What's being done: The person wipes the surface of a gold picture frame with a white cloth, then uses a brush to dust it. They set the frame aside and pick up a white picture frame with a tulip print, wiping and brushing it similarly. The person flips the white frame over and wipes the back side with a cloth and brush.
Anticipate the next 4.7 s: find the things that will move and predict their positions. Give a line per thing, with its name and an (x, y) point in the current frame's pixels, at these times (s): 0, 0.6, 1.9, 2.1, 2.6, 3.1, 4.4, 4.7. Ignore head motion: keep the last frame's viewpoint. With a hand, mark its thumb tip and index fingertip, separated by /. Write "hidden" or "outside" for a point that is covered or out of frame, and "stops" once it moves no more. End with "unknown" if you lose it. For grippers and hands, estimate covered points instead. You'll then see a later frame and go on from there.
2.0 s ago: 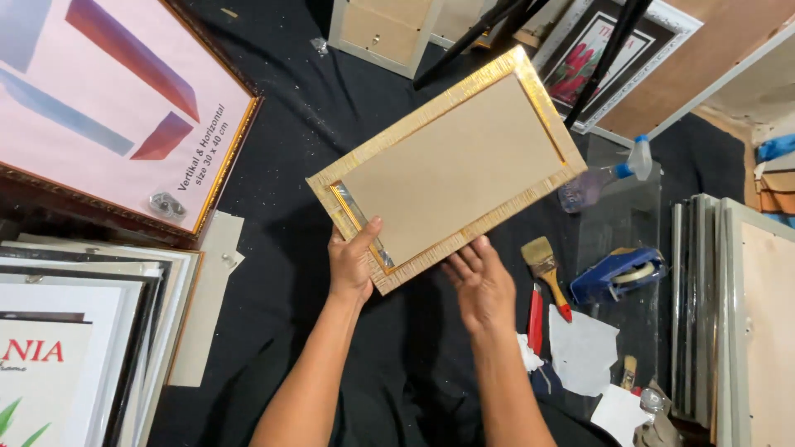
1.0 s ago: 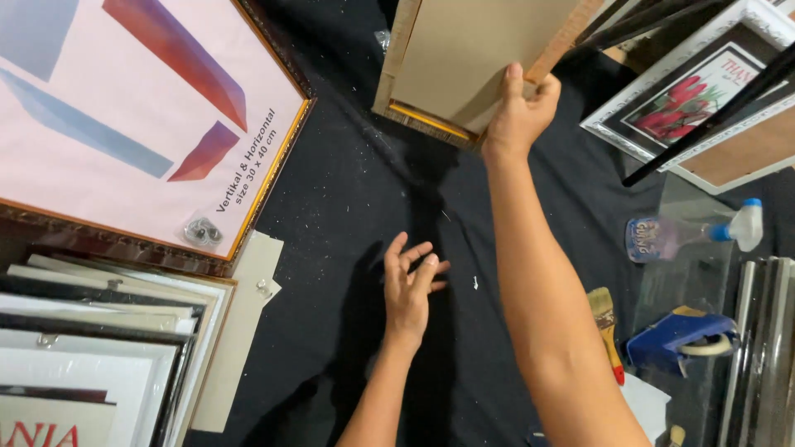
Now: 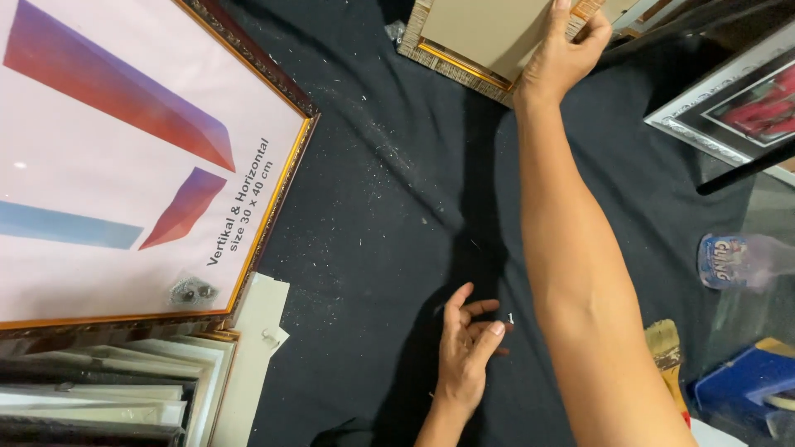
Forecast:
gold picture frame with cardboard backing: (497, 19) (492, 14) (492, 25) (491, 96) stops
white picture frame with tulip print: outside outside outside outside outside (93, 436) (142, 424) (423, 323)
left hand: (497, 325)/(473, 287) (504, 325)/(486, 291) (493, 307)/(474, 278) (477, 297)/(443, 279) outside/(452, 436) outside outside outside
right hand: (567, 5)/(578, 12) outside (437, 100)/(468, 56) (465, 235)/(474, 205) outside outside outside outside

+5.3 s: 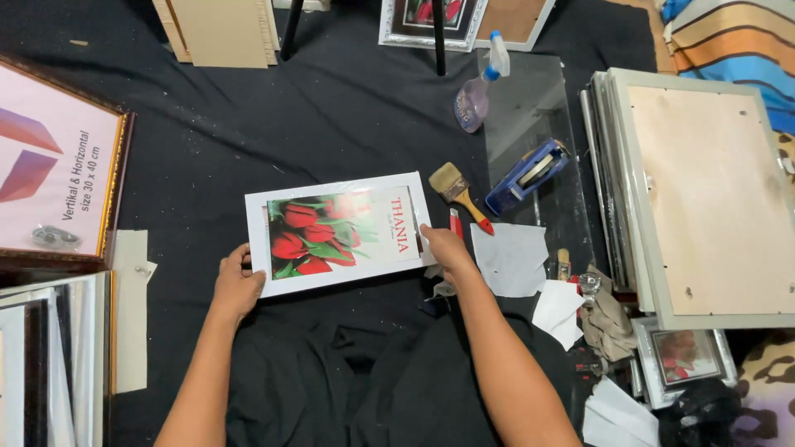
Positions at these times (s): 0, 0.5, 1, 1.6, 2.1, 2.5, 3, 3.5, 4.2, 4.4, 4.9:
white picture frame with tulip print: (338, 232) (341, 250) (343, 247) (344, 247) (346, 245) (347, 246) (344, 239) (343, 234) (354, 224) (355, 225) (366, 223)
wide paintbrush with red-tipped handle: (460, 195) (460, 195) (460, 195) (460, 195) (456, 194) (456, 189) (474, 197) (481, 176) (376, 263) (368, 256) (315, 272)
left hand: (263, 276)/(250, 249) (286, 269)/(255, 257) (296, 284)/(270, 239) (310, 293)/(298, 256) (310, 295)/(302, 265) (311, 301)/(295, 249) (314, 303)/(287, 243) (312, 294)/(259, 241) (298, 271)/(265, 240) (296, 273)/(252, 242) (294, 273)/(234, 253)
right hand: (415, 224)/(429, 235) (404, 248)/(435, 251) (435, 241)/(452, 241) (452, 258)/(476, 239) (466, 226)/(483, 216) (472, 219)/(479, 216) (489, 214)/(491, 215) (517, 181)/(517, 187) (369, 260)/(374, 262) (370, 249)/(372, 250) (331, 252)/(332, 256)

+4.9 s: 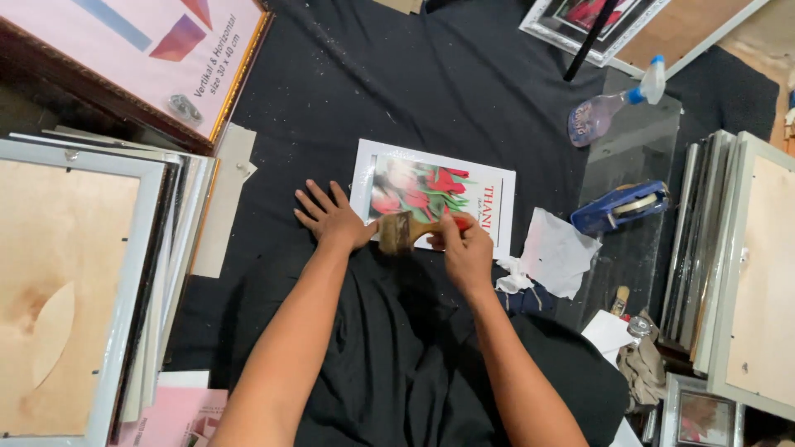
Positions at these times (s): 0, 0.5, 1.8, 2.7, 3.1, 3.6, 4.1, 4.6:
wide paintbrush with red-tipped handle: (416, 230) (416, 142) (523, 236) (535, 214) (501, 219) (529, 203) (558, 194) (451, 247)
left hand: (378, 223)/(330, 184) (379, 221)/(330, 184) (402, 244)/(397, 199) (401, 250)/(399, 204) (407, 248)/(401, 202) (408, 237)/(400, 196) stops
right hand: (446, 216)/(441, 220) (448, 129)/(442, 134) (566, 210)/(550, 223) (554, 202)/(546, 206) (520, 210)/(517, 207) (546, 200)/(547, 196) (557, 201)/(561, 192) (471, 239)/(468, 234)

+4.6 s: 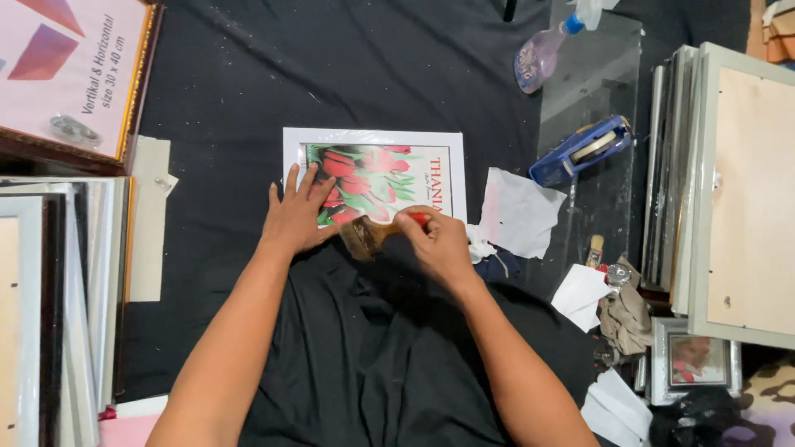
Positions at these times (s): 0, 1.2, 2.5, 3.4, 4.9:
white picture frame with tulip print: (374, 180) (373, 180) (373, 170) (379, 157) (378, 159)
wide paintbrush with red-tipped handle: (379, 231) (613, 200) (577, 231) stops
white wiping cloth sheet: (519, 212) (519, 212) (525, 204) (428, 168) (448, 171)
left hand: (343, 228)/(333, 181) (347, 228)/(308, 164) (350, 231)/(299, 180) (330, 191)/(317, 160) (323, 180)/(285, 143)
right hand: (401, 218)/(399, 213) (603, 220)/(593, 213) (522, 209)/(518, 214) (442, 191)/(445, 177) (448, 177)/(470, 174)

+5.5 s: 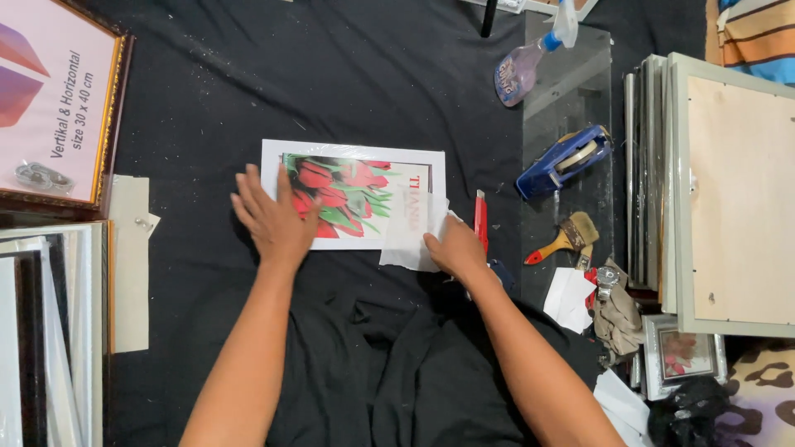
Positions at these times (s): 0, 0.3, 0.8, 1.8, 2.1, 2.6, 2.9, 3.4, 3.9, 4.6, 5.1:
white wiping cloth sheet: (414, 231) (423, 231) (437, 176) (428, 165) (302, 163) (281, 165) (285, 188) (401, 209) (433, 217) (415, 232) (433, 222)
left hand: (318, 204)/(281, 166) (379, 241)/(346, 214) (383, 240)/(352, 209) (384, 239)/(352, 207) (381, 265)/(354, 234) (388, 245)/(360, 231) (383, 237)/(356, 209) stops
right hand: (424, 236)/(446, 220) (404, 270)/(425, 236) (407, 217)/(436, 188) (404, 177)/(429, 165) (273, 198)/(298, 163) (263, 224)/(270, 176) (268, 245)/(278, 197) (375, 249)/(397, 225) (393, 237)/(430, 220) (369, 270)/(402, 245) (381, 261)/(410, 234)

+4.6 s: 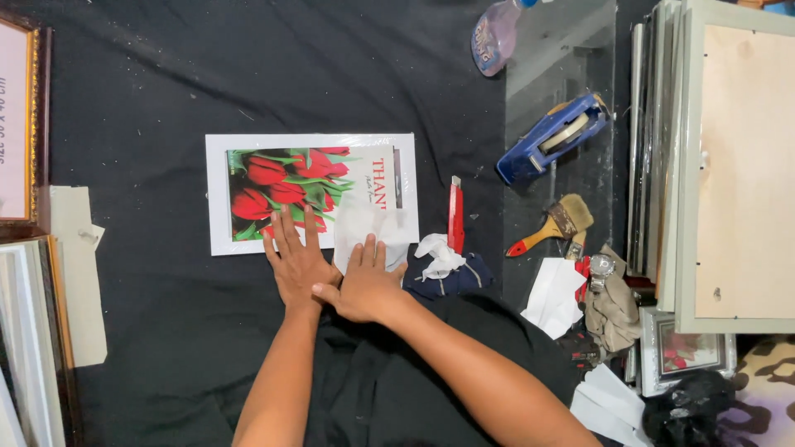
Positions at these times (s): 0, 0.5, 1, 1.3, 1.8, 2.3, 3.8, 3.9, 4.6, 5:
white wiping cloth sheet: (370, 236) (391, 224) (364, 209) (361, 214) (359, 219) (360, 226) (370, 189) (376, 178) (397, 218) (468, 224)
left hand: (339, 246)/(307, 207) (341, 241)/(310, 207) (334, 245)/(311, 209) (324, 239)/(313, 211) (333, 250)/(309, 207) (331, 262)/(306, 206) (339, 239)/(308, 204) (338, 239)/(307, 205) (336, 252)/(296, 212) (198, 221)/(176, 217)
right hand: (314, 285)/(359, 249) (328, 274)/(368, 237) (322, 255)/(355, 223) (315, 259)/(343, 226) (309, 275)/(351, 238) (372, 226)/(395, 195) (346, 218)/(384, 183) (346, 210)/(382, 178) (393, 243)/(393, 215) (459, 223)/(488, 176)

